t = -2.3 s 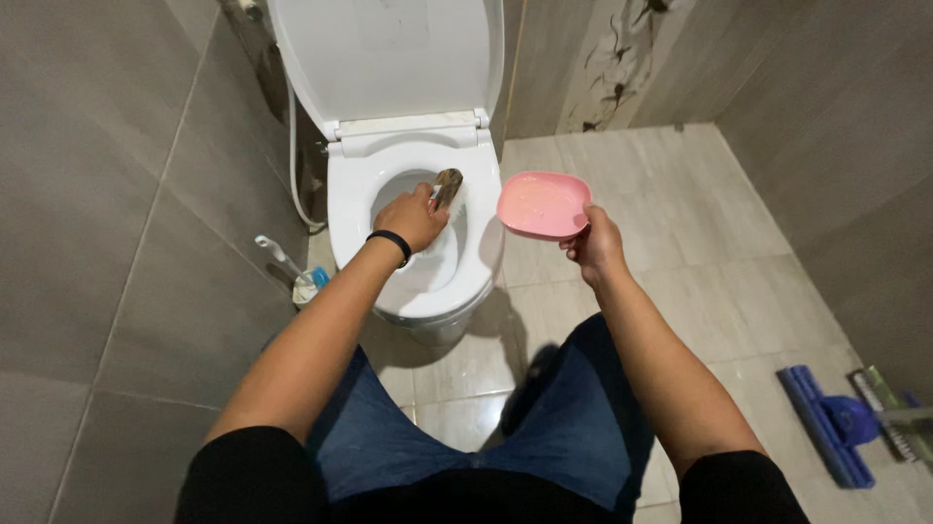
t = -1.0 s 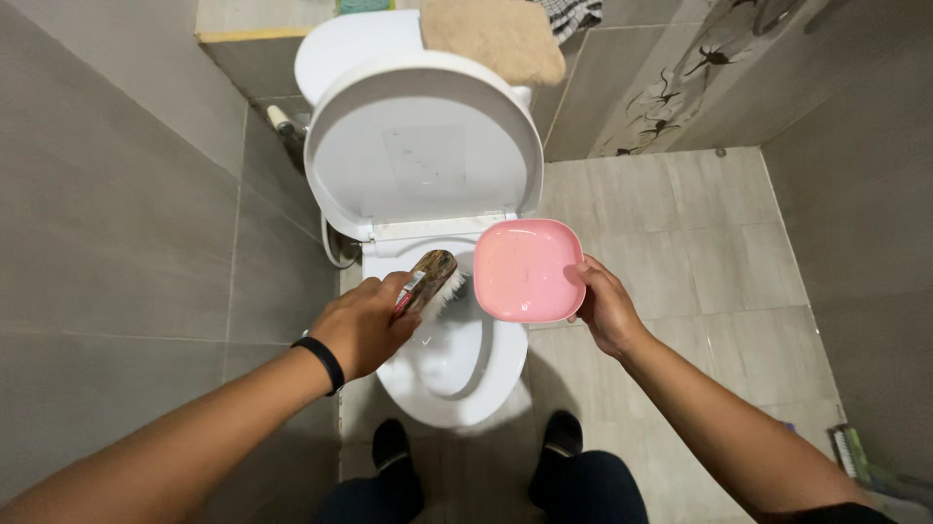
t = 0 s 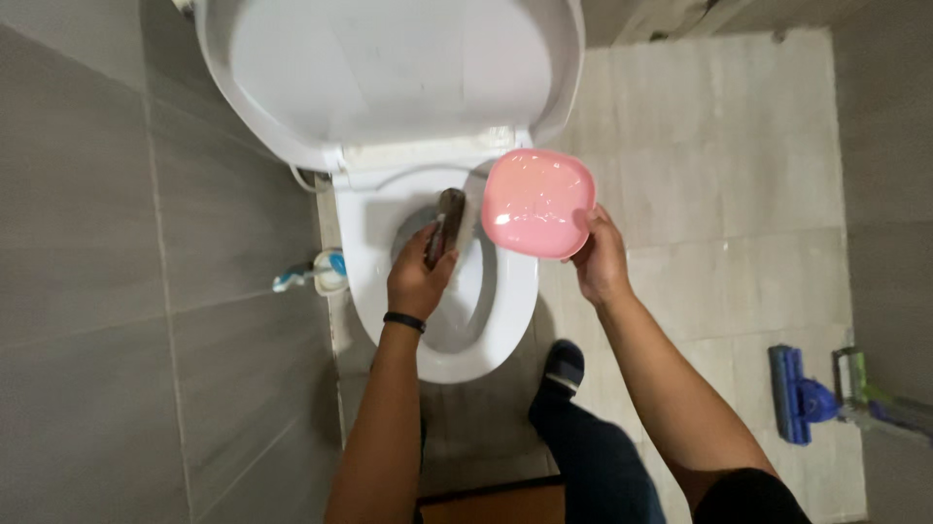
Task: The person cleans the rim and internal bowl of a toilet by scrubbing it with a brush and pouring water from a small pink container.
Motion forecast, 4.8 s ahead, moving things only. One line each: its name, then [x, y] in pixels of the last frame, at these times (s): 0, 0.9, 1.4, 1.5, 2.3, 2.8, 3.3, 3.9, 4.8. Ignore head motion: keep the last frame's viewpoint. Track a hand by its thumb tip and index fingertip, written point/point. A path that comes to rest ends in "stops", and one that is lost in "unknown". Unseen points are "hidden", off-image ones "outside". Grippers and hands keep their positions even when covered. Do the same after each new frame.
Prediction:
pink plastic container: [538, 202] [543, 192] [546, 184] [549, 181] [559, 199] [563, 199] [560, 198] [556, 198] [564, 193]
wooden scrub brush: [446, 229] [454, 205] [459, 216] [460, 220] [484, 195] [442, 185] [487, 191] [482, 123] [475, 167]
left hand: [454, 253]/[433, 225] [460, 232]/[440, 197] [463, 241]/[446, 210] [466, 245]/[448, 213] [491, 224]/[474, 188] [458, 208]/[431, 180] [494, 221]/[476, 186] [491, 155]/[473, 118] [483, 201]/[465, 163]
right hand: [590, 214]/[569, 199] [593, 199]/[571, 203] [594, 196]/[570, 201] [596, 197]/[574, 203] [606, 211]/[585, 219] [610, 211]/[589, 217] [606, 211]/[588, 218] [600, 212]/[584, 217] [610, 207]/[592, 214]

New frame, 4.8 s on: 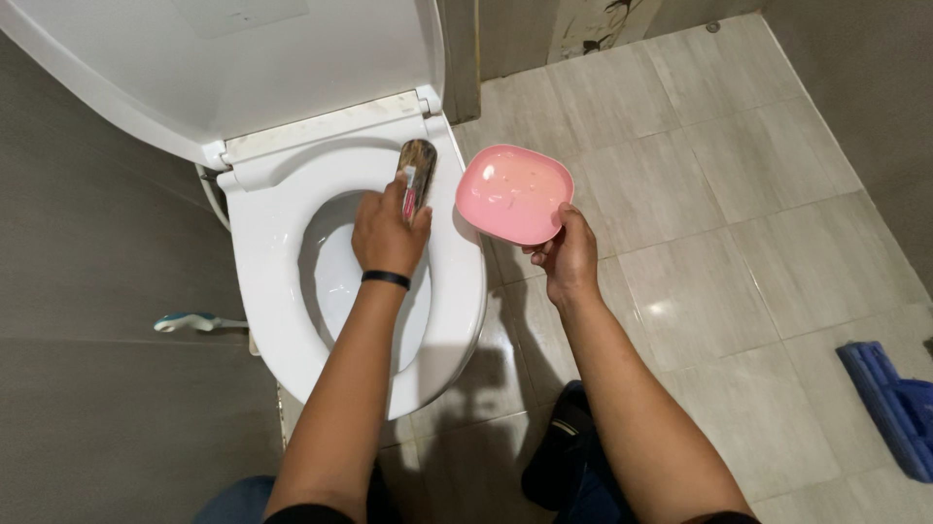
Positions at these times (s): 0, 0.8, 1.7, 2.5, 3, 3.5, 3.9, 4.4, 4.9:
pink plastic container: [513, 195] [526, 187] [518, 192] [524, 182] [528, 178] stops
wooden scrub brush: [413, 179] [430, 196] [386, 172] [409, 245] [428, 245] [425, 205] [430, 234] [433, 192] [427, 192]
left hand: [428, 214]/[401, 176] [444, 230]/[420, 192] [410, 200]/[376, 172] [426, 252]/[399, 241] [447, 275]/[416, 240] [445, 238]/[418, 205] [447, 268]/[420, 233] [445, 225]/[425, 197] [441, 223]/[420, 193]
right hand: [566, 206]/[548, 215] [578, 201]/[554, 206] [569, 204]/[550, 212] [574, 195]/[553, 200] [580, 193]/[555, 199] [580, 193]/[558, 200] [577, 194]/[555, 202] [576, 193]/[558, 202] [578, 189]/[561, 198]

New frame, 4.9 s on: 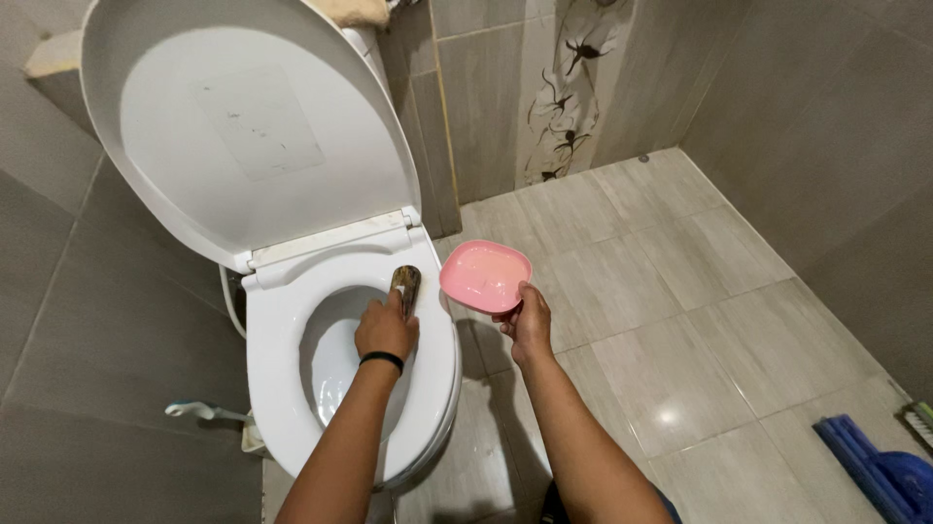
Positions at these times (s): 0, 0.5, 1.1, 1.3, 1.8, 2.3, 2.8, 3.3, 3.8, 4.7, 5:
wooden scrub brush: [402, 295] [402, 326] [402, 325] [397, 329] [395, 353] [396, 318] [421, 320] [415, 257] [428, 294] [390, 290] [383, 277]
left hand: [415, 320]/[397, 297] [414, 352]/[394, 325] [413, 352]/[398, 324] [406, 357]/[391, 330] [404, 383]/[387, 355] [412, 344]/[391, 319] [423, 346]/[417, 313] [413, 279]/[410, 263] [424, 320]/[423, 298] [404, 318]/[382, 292] [399, 303]/[376, 279]
right hand: [522, 285]/[511, 293] [521, 287]/[512, 293] [531, 289]/[521, 298] [534, 292]/[522, 300] [537, 293]/[522, 299] [538, 287]/[524, 293] [541, 286]/[522, 293] [544, 288]/[529, 290] [542, 286]/[527, 291] stops

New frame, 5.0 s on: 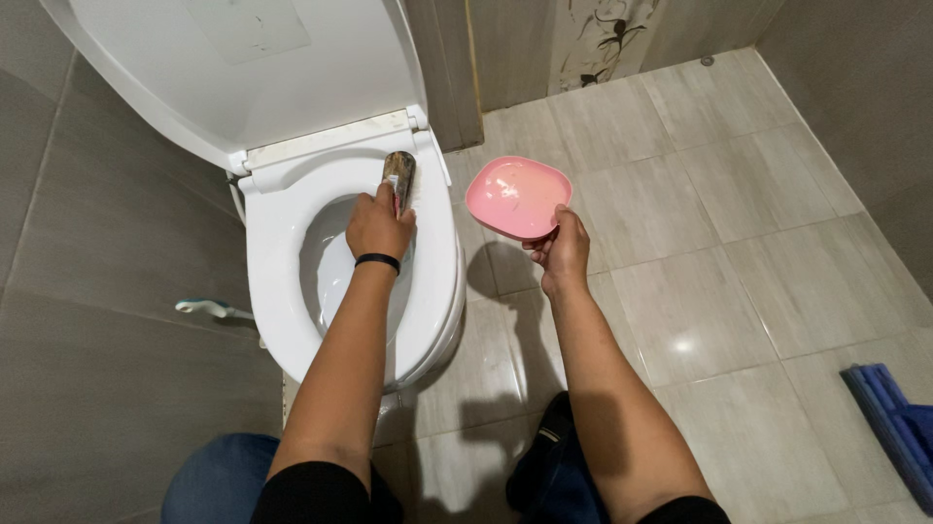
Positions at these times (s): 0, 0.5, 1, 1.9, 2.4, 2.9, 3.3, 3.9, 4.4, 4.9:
pink plastic container: [518, 196] [513, 201] [509, 204] [505, 209] [502, 210] [502, 210] [505, 208] [509, 206] stops
wooden scrub brush: [395, 185] [387, 204] [369, 193] [389, 213] [376, 210] [358, 179] [356, 160] [365, 161] [411, 140] [405, 185]
left hand: [411, 215]/[388, 186] [406, 230]/[381, 204] [388, 221]/[364, 199] [403, 242]/[382, 212] [396, 238]/[368, 211] [383, 208]/[353, 186] [386, 184]/[347, 164] [385, 190]/[358, 163] [427, 172]/[402, 141] [414, 220]/[397, 188]
right hand: [562, 208]/[546, 216] [557, 211]/[541, 214] [551, 214]/[535, 219] [547, 214]/[535, 224] [543, 214]/[532, 226] [543, 214]/[532, 225] [547, 213]/[533, 224] [551, 213]/[539, 225] stops

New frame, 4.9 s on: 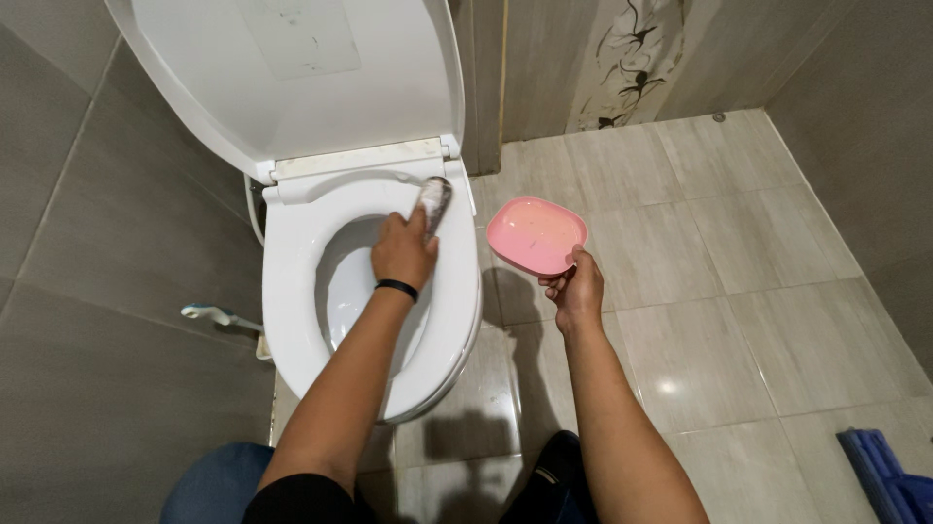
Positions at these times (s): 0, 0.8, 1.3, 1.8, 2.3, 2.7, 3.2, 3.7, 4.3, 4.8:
pink plastic container: [536, 236] [535, 235] [535, 235] [536, 235] [537, 236] [541, 231] [550, 223] [544, 229] [533, 232] [474, 258]
wooden scrub brush: [430, 208] [379, 208] [411, 240] [415, 261] [418, 300] [442, 259] [462, 221] [453, 277] [454, 286] [454, 313]
left hand: [436, 243]/[422, 210] [401, 236]/[372, 210] [429, 267]/[403, 242] [428, 281]/[403, 261] [427, 324]/[406, 301] [453, 289]/[432, 255] [469, 251]/[452, 222] [473, 303]/[440, 274] [469, 300]/[433, 270] [411, 290]/[426, 276]
right hand: [578, 248]/[563, 256] [576, 246]/[561, 254] [577, 247]/[561, 253] [579, 246]/[567, 256] [580, 248]/[568, 259] [585, 244]/[573, 255] [594, 240]/[577, 244] [585, 243]/[571, 246] [579, 246]/[563, 250] [531, 252]/[511, 261]

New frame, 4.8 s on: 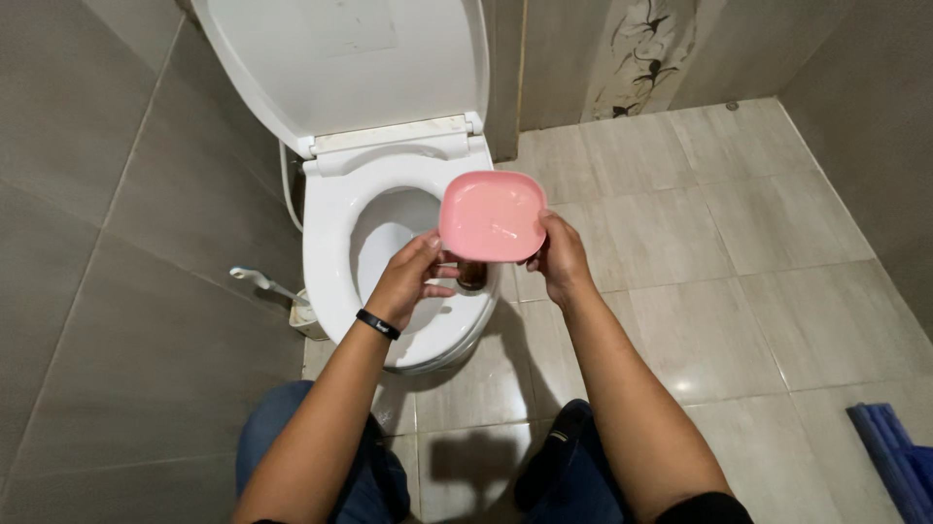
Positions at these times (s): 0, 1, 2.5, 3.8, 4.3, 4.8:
pink plastic container: [493, 217] [394, 233] [387, 229] [388, 230] [392, 235] [392, 243]
wooden scrub brush: [472, 268] [478, 226] [474, 222] [496, 229] [494, 257] [438, 308]
left hand: [434, 243]/[446, 234] [357, 253]/[371, 242] [350, 251]/[364, 241] [351, 251]/[366, 244] [354, 255]/[370, 247] [353, 261]/[370, 252]
right hand: [546, 213]/[526, 222] [476, 273]/[493, 222] [491, 260]/[491, 217] [502, 258]/[516, 220] [496, 280]/[514, 234] [468, 342]/[459, 294]

